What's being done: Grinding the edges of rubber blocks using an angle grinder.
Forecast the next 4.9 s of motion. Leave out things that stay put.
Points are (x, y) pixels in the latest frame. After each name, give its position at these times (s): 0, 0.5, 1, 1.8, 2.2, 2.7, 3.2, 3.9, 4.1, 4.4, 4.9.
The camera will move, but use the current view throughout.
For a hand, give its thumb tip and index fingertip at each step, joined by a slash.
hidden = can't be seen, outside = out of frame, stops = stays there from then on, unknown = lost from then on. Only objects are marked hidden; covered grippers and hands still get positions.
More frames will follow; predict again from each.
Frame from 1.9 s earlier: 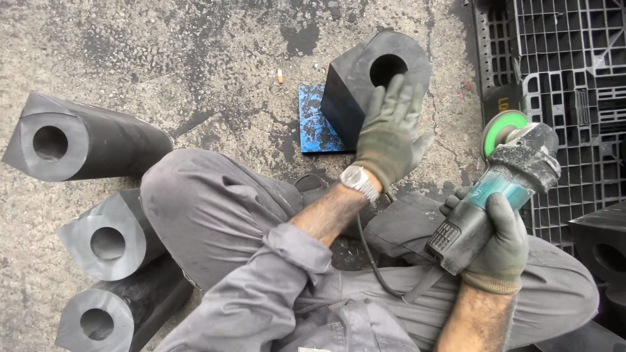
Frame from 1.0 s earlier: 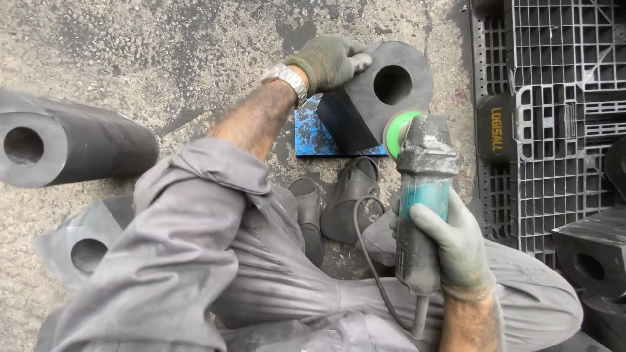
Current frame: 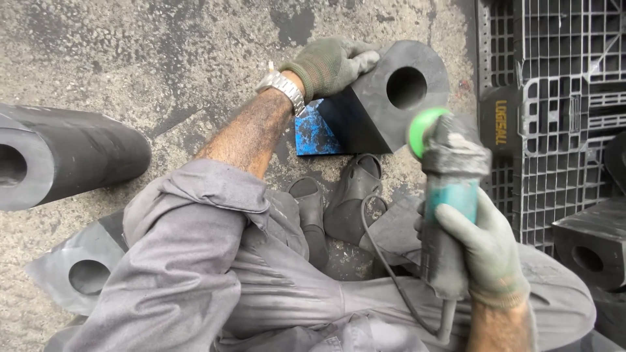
teal angle grinder with green disc: (450, 198) (448, 191) (488, 199) (554, 237) (529, 230) (472, 211) (429, 188) (460, 198) (426, 191) (464, 199) (449, 205)
black rubber block with a hole: (389, 98) (393, 98) (390, 102) (400, 108) (400, 104) (388, 115) (381, 106) stops
left hand: (376, 60)/(372, 53) (357, 59)/(366, 62) (367, 58)/(362, 56) unknown
right hand: (434, 206)/(430, 187) (433, 195)/(427, 179) (481, 210)/(474, 190) (550, 251)/(533, 226) (528, 242)/(512, 220) (472, 224)/(458, 199) (427, 203)/(423, 179) (451, 206)/(444, 188) (422, 207)/(419, 183) (452, 212)/(446, 192) (443, 217)/(437, 194)

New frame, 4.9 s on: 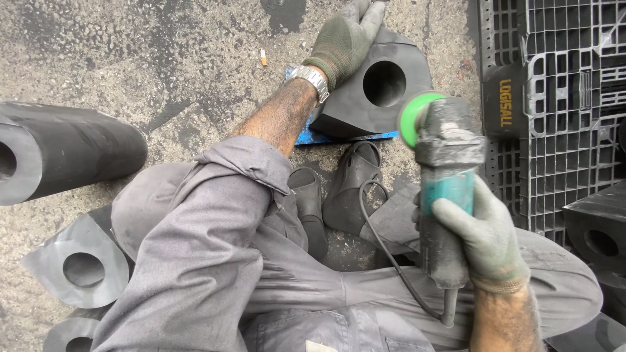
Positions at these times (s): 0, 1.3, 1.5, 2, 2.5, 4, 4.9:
teal angle grinder with green disc: (445, 188) (454, 185) (431, 186) (450, 186) (404, 162) (409, 174) (456, 175)
left hand: (381, 4)/(377, 15) outside/(374, 23) outside/(379, 21) (383, 1)/(378, 19) (379, 18)/(381, 5) outside/(374, 12) (364, 74)/(387, 18)
right hand: (438, 200)/(433, 178) (448, 201)/(440, 177) (428, 206)/(425, 180) (447, 202)/(440, 176) (401, 180)/(398, 155) (407, 193)/(405, 166) (453, 186)/(443, 167)

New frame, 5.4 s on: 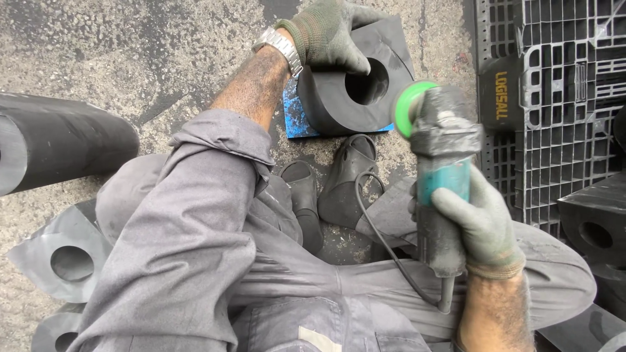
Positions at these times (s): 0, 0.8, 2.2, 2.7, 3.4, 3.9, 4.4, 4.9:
teal angle grinder with green disc: (442, 177) (434, 173) (424, 174) (423, 175) (394, 163) (396, 168) (492, 183) (470, 196)
black rubber block with a hole: (356, 84) hidden (362, 80) (365, 82) (364, 80) (363, 78) (369, 81) (369, 89)
right hand: (435, 191)/(427, 168) (426, 185)/(421, 165) (413, 185)/(408, 165) (416, 186)/(409, 166) (390, 178)/(389, 157) (395, 184)/(392, 165) (491, 192)/(477, 175) (472, 213)/(456, 181)

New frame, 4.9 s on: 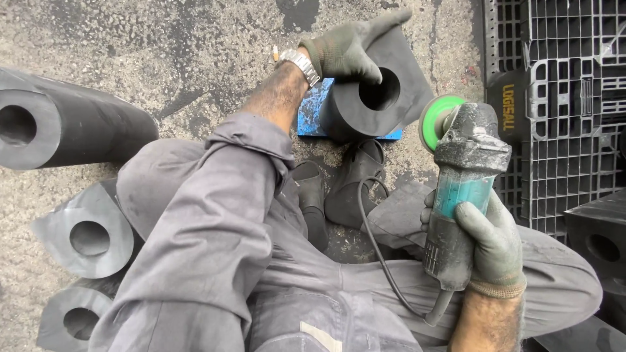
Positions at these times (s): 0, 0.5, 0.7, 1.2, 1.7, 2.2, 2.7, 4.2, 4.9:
teal angle grinder with green disc: (463, 190) (444, 183) (456, 175) (460, 177) (433, 188) (404, 178) (409, 186) (427, 185) (391, 167)
left hand: (373, 80)/(399, 0) (375, 88)/(410, 21) (373, 88)/(409, 23) (373, 86)/(410, 21) (375, 85)/(411, 21) (396, 51)/(409, 23) (392, 45)/(406, 27) (387, 44)/(404, 31) (365, 32)/(386, 38)
right hand: (463, 204)/(451, 177) (441, 196)/(432, 173) (452, 186)/(444, 169) (450, 189)/(445, 170) (432, 203)/(430, 175) (402, 198)/(402, 174) (405, 205)/(402, 181) (417, 192)/(413, 175) (385, 181)/(384, 164)

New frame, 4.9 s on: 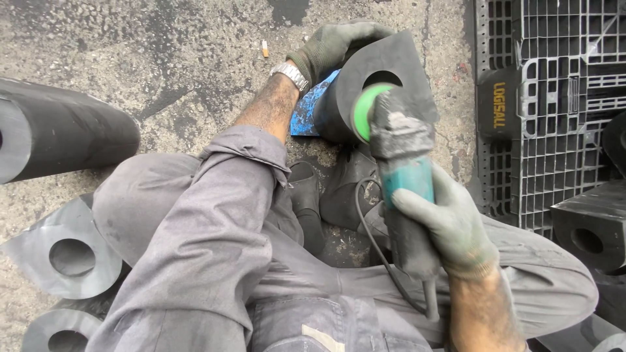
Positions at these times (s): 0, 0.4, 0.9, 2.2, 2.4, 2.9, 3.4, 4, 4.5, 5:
teal angle grinder with green disc: (404, 176) (480, 197) (478, 190) (440, 189) (456, 189) (462, 192) (452, 192) (417, 195) (428, 195) (444, 196)
left hand: (372, 28)/(394, 34) (393, 50)/(391, 34) (397, 77)/(410, 20) (406, 53)/(412, 30) (404, 51)/(410, 29) (404, 49)/(410, 28) (401, 46)/(409, 29) stops
right hand: (399, 193)/(395, 172) (474, 206)/(463, 185) (467, 202)/(462, 180) (429, 204)/(432, 180) (439, 201)/(440, 180) (443, 203)/(443, 185) (436, 204)/(437, 185) (408, 212)/(413, 189) (413, 214)/(416, 192) (428, 208)/(429, 186)

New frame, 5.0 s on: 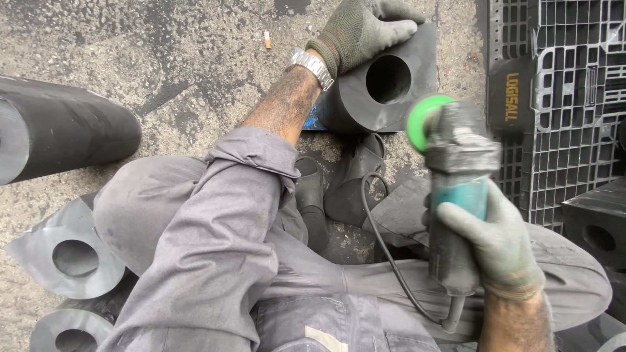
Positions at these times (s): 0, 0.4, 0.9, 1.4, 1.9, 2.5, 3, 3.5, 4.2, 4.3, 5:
teal angle grinder with green disc: (458, 193) (461, 183) (465, 183) (460, 183) (451, 182) (430, 173) (528, 186) (474, 190) (469, 212) (477, 210) (452, 183)
left hand: (412, 31)/(420, 18) (410, 31)/(420, 19) (410, 28)/(419, 19) (411, 23)/(413, 19) (408, 16)/(412, 21) outside/(402, 22) (405, 28)/(385, 24) (380, 56)/(407, 15) (383, 58)/(406, 19) stops
right hand: (441, 206)/(441, 183) (446, 195)/(445, 173) (446, 194)/(447, 172) (442, 196)/(442, 174) (433, 194)/(432, 170) (420, 192)/(423, 170) (526, 195)/(509, 174) (470, 196)/(457, 176) (468, 217)/(453, 196) (475, 217)/(460, 195) (441, 190)/(435, 174)

